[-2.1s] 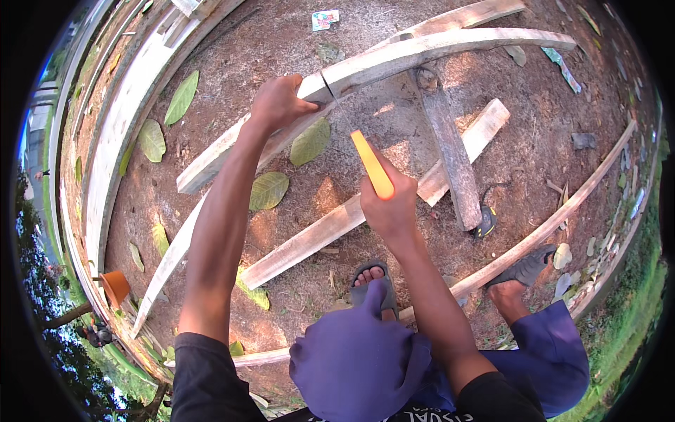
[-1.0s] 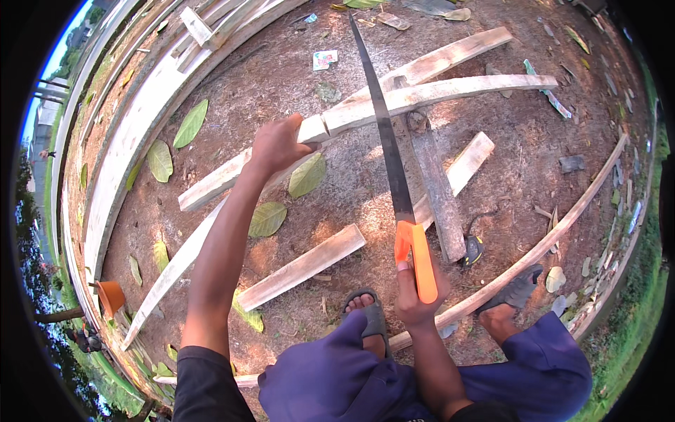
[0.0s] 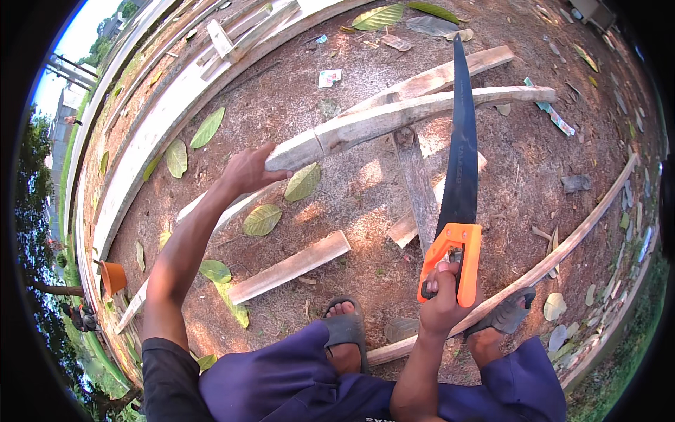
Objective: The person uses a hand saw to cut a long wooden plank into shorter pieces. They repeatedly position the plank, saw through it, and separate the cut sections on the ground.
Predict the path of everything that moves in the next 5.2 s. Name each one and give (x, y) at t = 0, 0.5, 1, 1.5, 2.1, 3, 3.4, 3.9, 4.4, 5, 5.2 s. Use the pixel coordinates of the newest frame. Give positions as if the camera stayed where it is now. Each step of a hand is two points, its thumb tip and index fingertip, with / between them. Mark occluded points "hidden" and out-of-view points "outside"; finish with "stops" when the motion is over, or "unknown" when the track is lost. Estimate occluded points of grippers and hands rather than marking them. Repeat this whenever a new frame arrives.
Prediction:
hand saw with orange handle: (459, 200) (296, 212) (290, 202) (305, 190) (307, 201) (280, 109) (285, 110) (281, 125) (329, 166) (285, 162) (312, 159)
long wooden beam: (401, 114) (389, 115) (380, 118) (381, 112) (387, 113) (393, 107) (397, 109) (412, 116) stops
short thick pale wooden block: hidden hidden hidden hidden hidden hidden hidden (242, 169) (237, 153) (174, 237) (266, 264)
left hand: (293, 177)/(271, 155) (298, 172)/(273, 129) (301, 172)/(292, 145) (300, 155)/(295, 129) (312, 163)/(292, 149) (314, 159)/(293, 148) (317, 158)/(296, 146) (300, 146)/(281, 136) (259, 152)/(245, 140) (126, 255)/(139, 237) (228, 290)/(236, 289)
right hand: (441, 266)/(439, 272) (363, 273)/(371, 239) (360, 263)/(367, 228) (364, 266)/(366, 236) (362, 285)/(371, 248) (342, 196)/(345, 165) (343, 198)/(346, 170) (343, 204)/(348, 176) (395, 251)/(397, 224) (390, 219)/(392, 226) (399, 210)/(401, 215)

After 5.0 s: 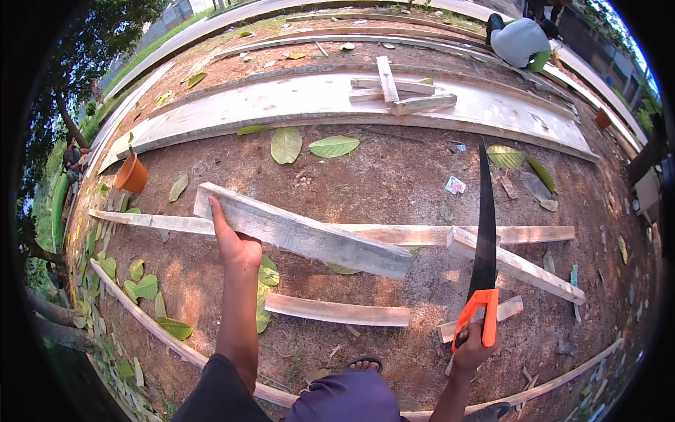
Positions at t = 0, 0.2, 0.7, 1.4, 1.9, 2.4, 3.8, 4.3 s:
hand saw with orange handle: (484, 264) (489, 270) (562, 267) (534, 366) (531, 341) stops
short thick pale wooden block: (301, 234) (332, 299) (332, 299) (332, 299) (312, 295) (326, 259) (377, 94) (377, 94)
left hand: (213, 200)/(230, 193) (274, 298)/(272, 297) (354, 343)/(373, 354) (348, 346)/(371, 350) (297, 375)/(316, 368) (291, 379)/(311, 371) (344, 344)/(335, 322) (342, 340)/(330, 312)
right hand: (472, 319)/(471, 325) (484, 316)/(483, 320) (560, 284)/(566, 270) (504, 379)/(519, 371) (358, 323)/(364, 290) (398, 294)/(405, 258) (438, 301)/(446, 288) (431, 318)/(440, 305)

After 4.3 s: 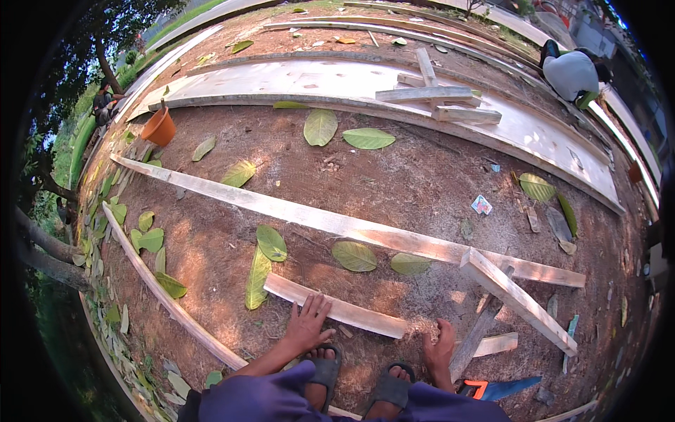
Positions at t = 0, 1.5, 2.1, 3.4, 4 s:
long wooden beam: (522, 302) (522, 302) (516, 302) (488, 297) (470, 259)
left hand: (334, 333)/(329, 302) (318, 322)/(314, 294) (284, 306)/(274, 272) (333, 292)/(324, 269) (358, 239)/(354, 203)
right hand: (427, 334)/(439, 322) (430, 324)/(441, 313) (541, 311)/(531, 312) (479, 306)/(481, 310) (459, 339)/(482, 331)

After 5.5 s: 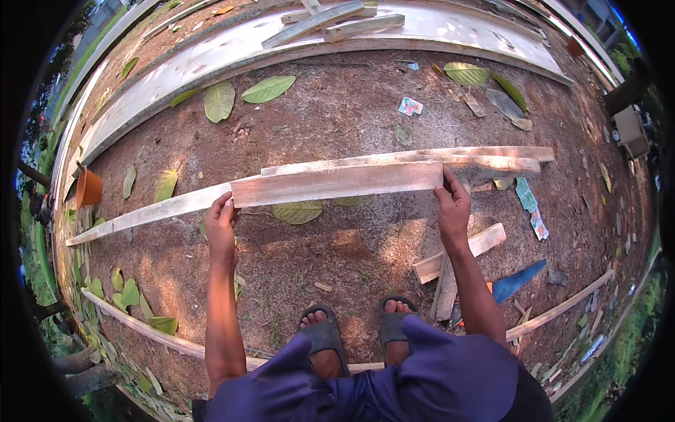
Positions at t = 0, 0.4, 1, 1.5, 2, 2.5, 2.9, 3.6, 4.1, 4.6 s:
short reddish wooden plank: (337, 183) (349, 157) (347, 159) (347, 161) (347, 162) (348, 159) (377, 158) (472, 154) (475, 155) (482, 159)
left hand: (226, 206)/(230, 198) (238, 170)/(248, 168) (239, 174)/(253, 175) (237, 180)/(247, 178) (236, 181)/(247, 177) (230, 173)/(239, 171) (266, 158)/(277, 165) (423, 137)/(413, 152) (430, 129)/(416, 148) (432, 129)/(419, 150)
right hand: (432, 190)/(436, 171) (443, 158)/(443, 148) (447, 156)/(444, 148) (443, 167)/(440, 152) (439, 170)/(439, 153) (445, 170)/(445, 157) (460, 164)/(469, 153) (535, 155)/(536, 155) (540, 159)/(535, 160) (542, 163)/(539, 164)

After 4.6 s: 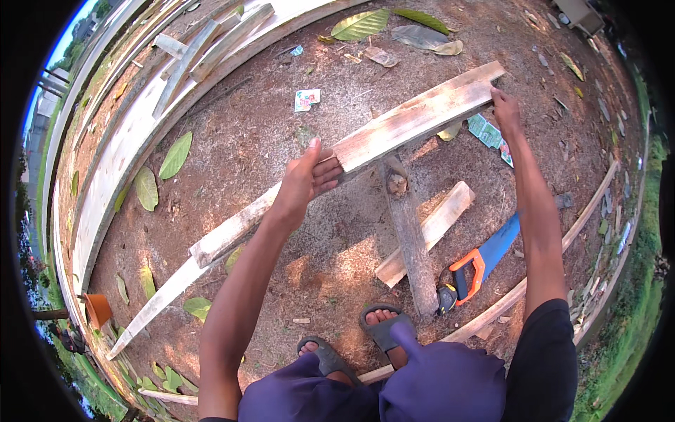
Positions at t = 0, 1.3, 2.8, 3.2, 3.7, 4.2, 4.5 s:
short reddish wooden plank: (413, 118) (281, 176) (259, 202) (259, 205) (261, 202) stops
left hand: (312, 139)/(325, 156) (186, 230)/(209, 219) (197, 259)/(201, 248) (199, 261)/(200, 251) (203, 262)/(203, 249) (209, 262)/(205, 247) (210, 262)/(204, 247)
right hand: (490, 88)/(488, 89) (385, 117)/(391, 112) (367, 140)/(361, 126) (361, 164)/(341, 129) (367, 159)/(351, 126) (368, 157)/(355, 123) (370, 157)/(354, 121)

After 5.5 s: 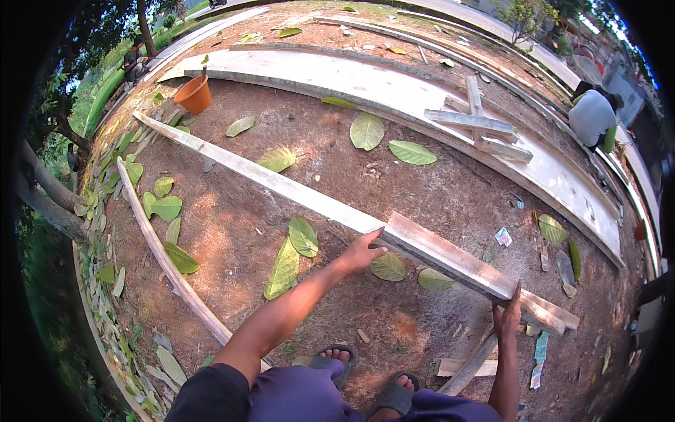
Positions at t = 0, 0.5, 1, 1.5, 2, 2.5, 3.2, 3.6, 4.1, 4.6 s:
long wooden beam: (480, 290) (480, 290) (480, 290) (480, 290) (480, 290) (480, 290) (513, 296) (513, 287) stops
short reddish wooden plank: (454, 256) (455, 256) (459, 259) (455, 258) (451, 258) (466, 266) (456, 262) (460, 255) stops
left hand: (388, 250)/(383, 226) (396, 261)/(385, 241) (401, 249)/(394, 235) (398, 244)/(391, 236) (408, 248)/(395, 213) (455, 286)/(485, 247) (456, 279)/(478, 255) (460, 274)/(472, 253) stops
right hand: (496, 305)/(521, 282) (510, 311)/(524, 283) (516, 308)/(528, 285) (515, 309)/(526, 285) (504, 306)/(523, 277) (472, 384)/(486, 378) (528, 321)/(525, 322) (540, 304)/(536, 307) (472, 387)/(476, 387) (446, 406)/(454, 408)

